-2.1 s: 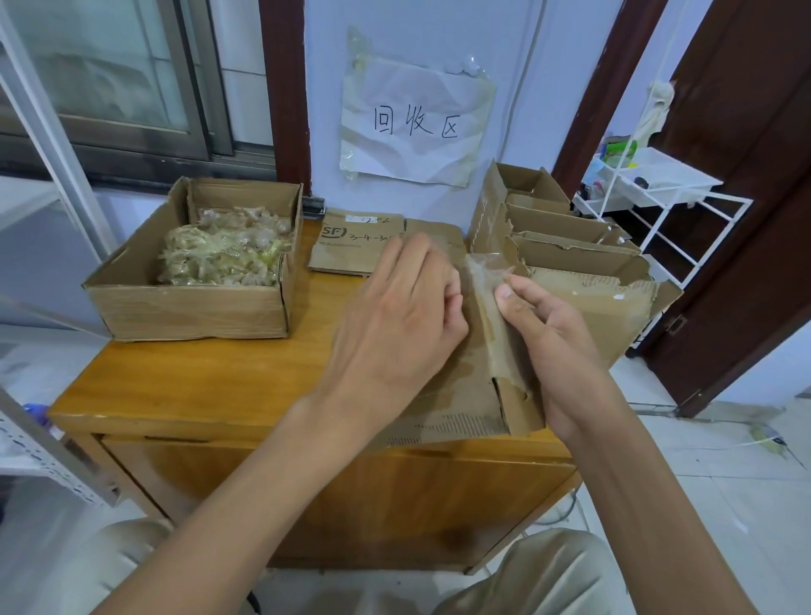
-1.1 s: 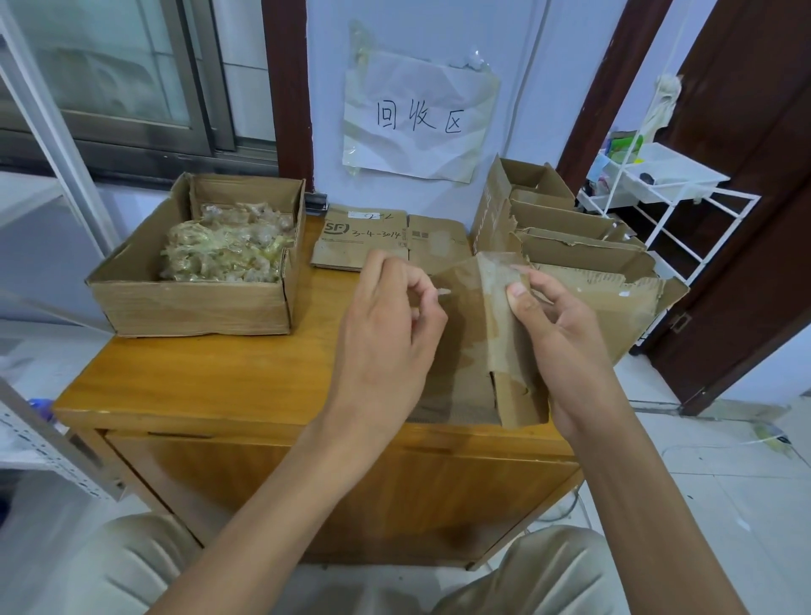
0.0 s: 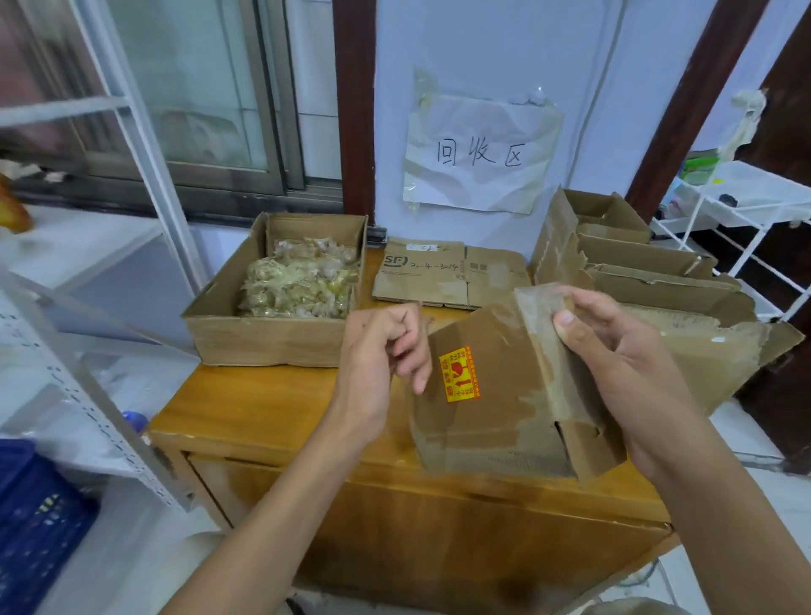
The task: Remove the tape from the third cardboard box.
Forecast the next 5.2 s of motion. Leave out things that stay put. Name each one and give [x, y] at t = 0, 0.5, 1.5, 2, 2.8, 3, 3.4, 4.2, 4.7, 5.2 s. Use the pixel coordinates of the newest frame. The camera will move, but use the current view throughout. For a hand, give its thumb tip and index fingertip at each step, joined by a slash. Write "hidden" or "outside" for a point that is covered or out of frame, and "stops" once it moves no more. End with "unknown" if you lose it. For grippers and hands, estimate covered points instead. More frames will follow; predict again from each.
small cardboard box with yellow-red stickers: [509, 387] [461, 359] [432, 374] [432, 374] [432, 374] [451, 378] [517, 401] [553, 407] [542, 406] [497, 403]
strip of clear tape: [428, 332] [393, 369] [349, 316] [385, 333] [385, 333] [385, 333] hidden hidden hidden hidden
left hand: [410, 329]/[401, 360] [356, 288]/[375, 302] [289, 265]/[307, 292] [272, 278]/[281, 269] [377, 410]/[384, 392] [408, 427]/[411, 396] [494, 411]/[471, 343] [501, 398]/[497, 415] [484, 416]/[473, 437] [513, 485]/[509, 399]
right hand: [563, 308]/[547, 287] [412, 320]/[405, 294] [327, 276]/[332, 286] [313, 288]/[310, 288] [419, 415]/[427, 355] [448, 439]/[449, 374] [531, 419]/[551, 372] [533, 436]/[566, 396] [547, 418]/[552, 407] [498, 457]/[520, 424]

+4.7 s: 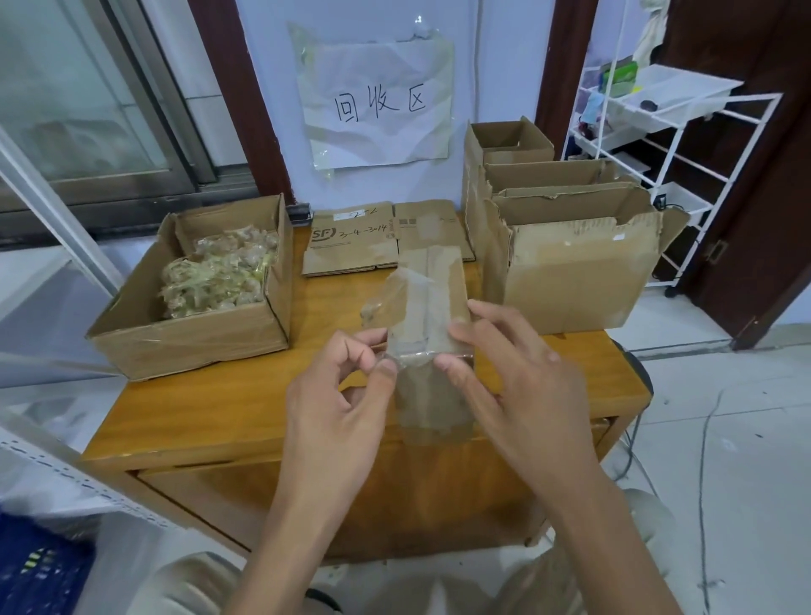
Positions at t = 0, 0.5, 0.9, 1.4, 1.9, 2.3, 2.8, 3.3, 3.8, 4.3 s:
small cardboard box with yellow-red stickers: [428, 336] [402, 346] [391, 349] [391, 305] [378, 317] [388, 319] [389, 329] [380, 324] [394, 338] [389, 327]
left hand: [388, 360]/[378, 383] [441, 419]/[422, 339] [433, 404]/[406, 304] [420, 353]/[376, 243] [412, 377]/[362, 257] [418, 375]/[368, 256] [409, 380]/[364, 269] [401, 369]/[354, 270] [405, 376]/[368, 281] [406, 364]/[369, 263]
right hand: [449, 348]/[459, 337] [423, 397]/[440, 361] [440, 343]/[455, 350] [456, 281]/[475, 286] [427, 351]/[444, 337] [438, 294]/[470, 325] [442, 332]/[490, 353] [437, 346]/[439, 318] [444, 354]/[447, 352] [433, 351]/[438, 343]

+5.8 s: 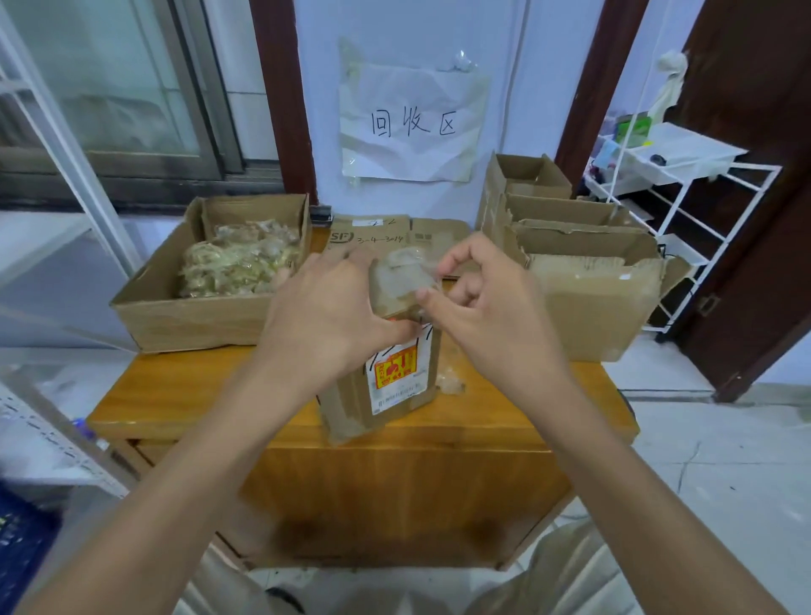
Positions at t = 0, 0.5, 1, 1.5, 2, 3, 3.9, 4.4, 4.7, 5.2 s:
small cardboard box with yellow-red stickers: [380, 355] [371, 345] [373, 342] [377, 344] [364, 325] [379, 344] [366, 356] [322, 339] [337, 345] [374, 339]
piece of clear tape with brown paper residue: hidden hidden hidden hidden [394, 265] [431, 312] [449, 345] [429, 332] [496, 226] [396, 334]
left hand: [427, 319]/[378, 249] [406, 314]/[373, 251] [407, 314]/[368, 249] [410, 322]/[377, 248] [387, 354]/[368, 255] [388, 409]/[368, 275] [379, 423]/[338, 306] [341, 399]/[295, 288] [340, 404]/[300, 303] [400, 346]/[402, 340]
right hand: [420, 287]/[441, 279] [421, 292]/[438, 254] [423, 297]/[428, 312] [446, 288]/[450, 297] [408, 308]/[422, 315] [442, 317]/[455, 344] [470, 293]/[459, 305] [441, 262]/[435, 268] [489, 214]/[484, 206] [416, 275]/[410, 285]

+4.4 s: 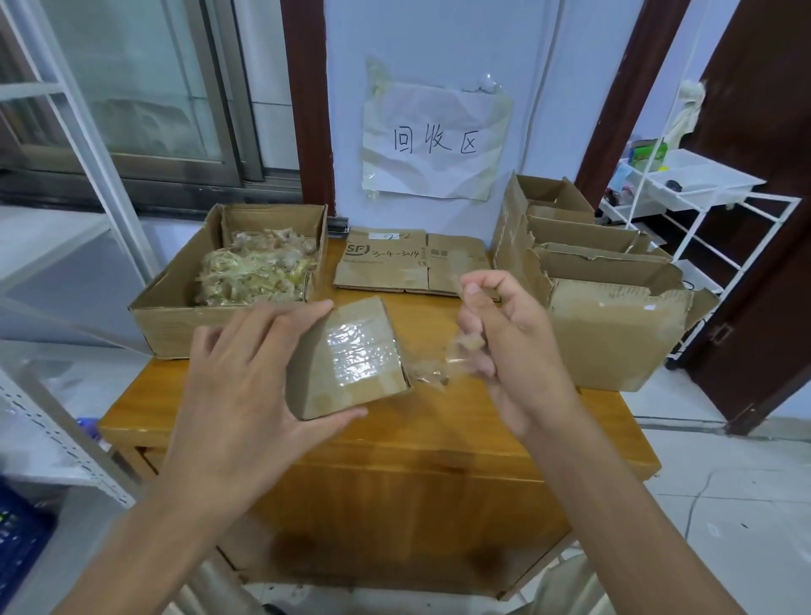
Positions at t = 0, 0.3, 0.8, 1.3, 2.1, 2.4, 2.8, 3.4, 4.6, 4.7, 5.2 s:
small cardboard box with yellow-red stickers: [345, 359] [356, 364] [392, 359] [392, 359] [392, 359] [392, 359] [392, 359] [415, 360] [431, 384] [428, 384] [452, 390]
piece of clear tape with brown paper residue: [454, 358] [525, 252] [420, 358] [374, 354] [273, 310] [262, 257] [260, 254] hidden hidden hidden hidden
left hand: [363, 424]/[321, 307] [357, 425]/[323, 320] [426, 372]/[425, 363] [366, 346]/[381, 359] [272, 310]/[266, 321] [224, 284]/[221, 236] [226, 282]/[226, 244] [428, 416]/[420, 343] [380, 407]/[401, 344] [380, 396]/[401, 341] [440, 460]/[424, 339]
right hand: [470, 286]/[462, 292] [518, 239]/[513, 231] [442, 297]/[435, 307] [383, 334]/[372, 328] [281, 306]/[275, 322] [265, 250]/[264, 257] [268, 267]/[261, 261] [442, 388]/[453, 352] [479, 428]/[472, 427] [486, 423]/[479, 429] [487, 424]/[487, 431]

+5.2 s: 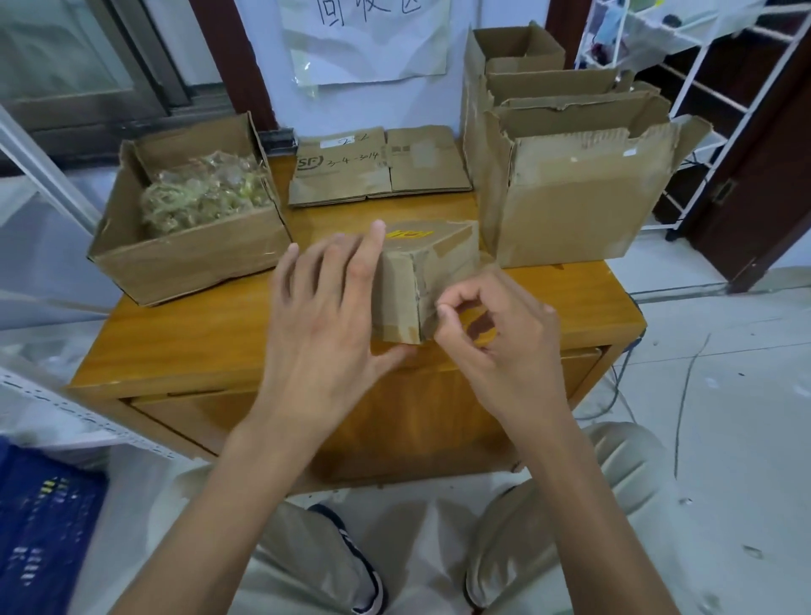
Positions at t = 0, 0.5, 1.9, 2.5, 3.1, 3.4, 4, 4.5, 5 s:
small cardboard box with yellow-red stickers: [403, 279] [399, 270] [409, 244] [420, 241] [417, 240] [406, 242] [419, 261] [411, 261] [404, 255]
left hand: [409, 354]/[364, 229] [394, 319]/[367, 232] [422, 314]/[400, 185] [445, 322]/[404, 192] [442, 315]/[400, 189] [428, 316]/[392, 171] [440, 326]/[403, 202] [449, 315]/[406, 196] [443, 311]/[398, 194]
right hand: [448, 308]/[446, 314] [434, 302]/[439, 286] [438, 238]/[455, 241] [487, 211]/[499, 232] [484, 192]/[488, 214] [455, 210]/[453, 212] [470, 219]/[479, 231] [452, 252]/[465, 254] [452, 246]/[456, 247]

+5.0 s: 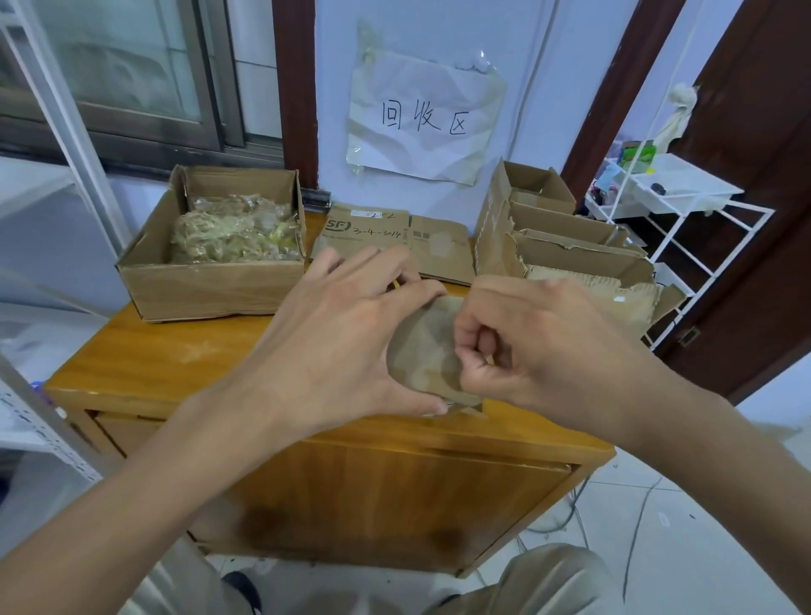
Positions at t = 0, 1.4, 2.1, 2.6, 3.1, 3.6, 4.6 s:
small cardboard box with yellow-red stickers: [428, 353] [423, 360] [405, 375] [387, 392] [380, 394] [386, 399] [391, 427]
crumpled brownish strip of packing tape: hidden [473, 323] [459, 342] [436, 389] [439, 400] [458, 406] [450, 434]
left hand: [454, 413]/[432, 296] [430, 420]/[411, 304] [402, 440]/[381, 328] [413, 465]/[378, 355] [402, 469]/[381, 349] [409, 462]/[401, 362] [390, 511]/[386, 383]
right hand: [473, 356]/[476, 358] [472, 294]/[487, 319] [437, 354]/[441, 375] [452, 366]/[444, 386] [385, 413]/[409, 382] [452, 373]/[451, 389] [415, 407]/[432, 435]

